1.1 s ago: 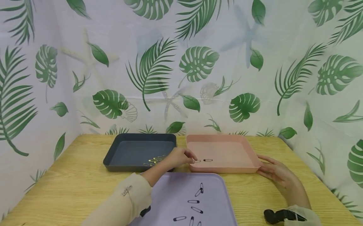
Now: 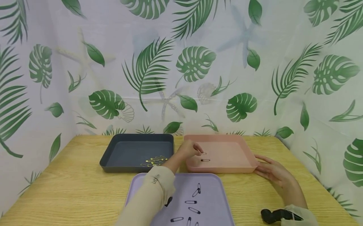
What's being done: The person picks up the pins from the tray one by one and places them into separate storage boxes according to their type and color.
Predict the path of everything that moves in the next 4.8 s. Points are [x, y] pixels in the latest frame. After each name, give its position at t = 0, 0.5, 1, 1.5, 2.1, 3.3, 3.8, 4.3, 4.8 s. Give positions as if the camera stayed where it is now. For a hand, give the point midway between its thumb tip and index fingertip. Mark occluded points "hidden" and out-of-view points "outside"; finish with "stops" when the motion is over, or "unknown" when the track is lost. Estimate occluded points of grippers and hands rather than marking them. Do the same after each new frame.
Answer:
left hand: [205, 150] [208, 149] [209, 149] [210, 149] [211, 150] [188, 200] [184, 209] stops

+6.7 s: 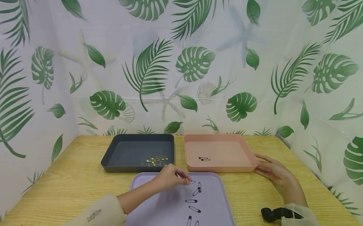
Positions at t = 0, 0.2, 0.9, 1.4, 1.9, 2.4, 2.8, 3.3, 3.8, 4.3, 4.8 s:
black safety pin: [192, 182] [194, 175] [201, 161] [204, 155] [205, 150] [210, 154] [210, 159] [210, 157] [207, 163] stops
left hand: [195, 176] [197, 171] [204, 157] [207, 151] [208, 148] [212, 151] [213, 155] [213, 154] [213, 153] [207, 161] [200, 182]

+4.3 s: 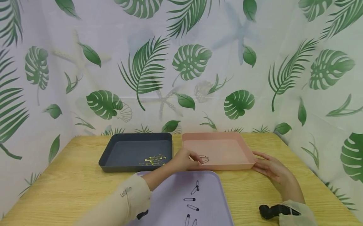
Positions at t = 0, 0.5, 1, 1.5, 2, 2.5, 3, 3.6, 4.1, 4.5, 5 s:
black safety pin: [189, 199] [189, 199] [189, 199] [192, 199] [192, 201] [194, 193] [196, 177] [202, 165] [204, 154] [203, 148] [205, 149]
left hand: [205, 160] [198, 180] [195, 191] [195, 193] [194, 193] [196, 186] [199, 172] [204, 160] [206, 151] [206, 146] [208, 146]

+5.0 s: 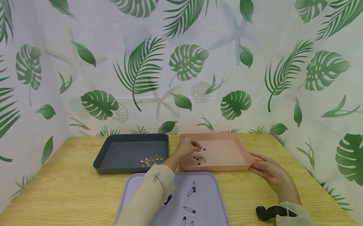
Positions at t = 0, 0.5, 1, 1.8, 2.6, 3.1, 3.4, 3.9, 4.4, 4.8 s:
black safety pin: [189, 210] [189, 210] [189, 210] [189, 210] [189, 210] [189, 210] [191, 210] [192, 210] [195, 201] [198, 188]
left hand: [205, 147] [203, 147] [204, 147] [203, 153] [199, 186] [195, 200] [195, 201] [195, 201] [197, 193] [201, 181]

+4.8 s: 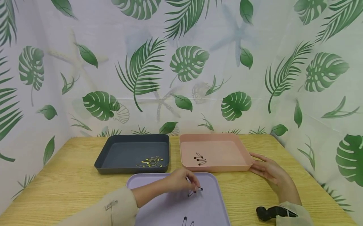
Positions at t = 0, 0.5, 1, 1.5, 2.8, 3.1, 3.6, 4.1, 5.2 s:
black safety pin: [199, 188] [202, 175] [201, 163] [203, 158] [201, 152] [201, 156] stops
left hand: [202, 182] [205, 171] [203, 159] [206, 154] [205, 149] [205, 148] [205, 148] [203, 159] [191, 210]

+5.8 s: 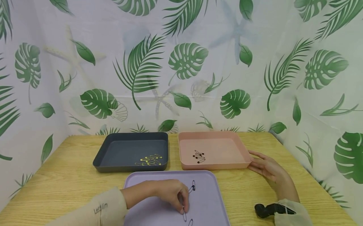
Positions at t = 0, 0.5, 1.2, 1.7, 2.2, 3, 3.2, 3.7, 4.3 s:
black safety pin: [184, 216] [184, 201] [190, 197] [197, 185] [199, 170] [200, 151] [200, 149] stops
left hand: [189, 203] [189, 190] [192, 189] [198, 177] [201, 164] [202, 147] stops

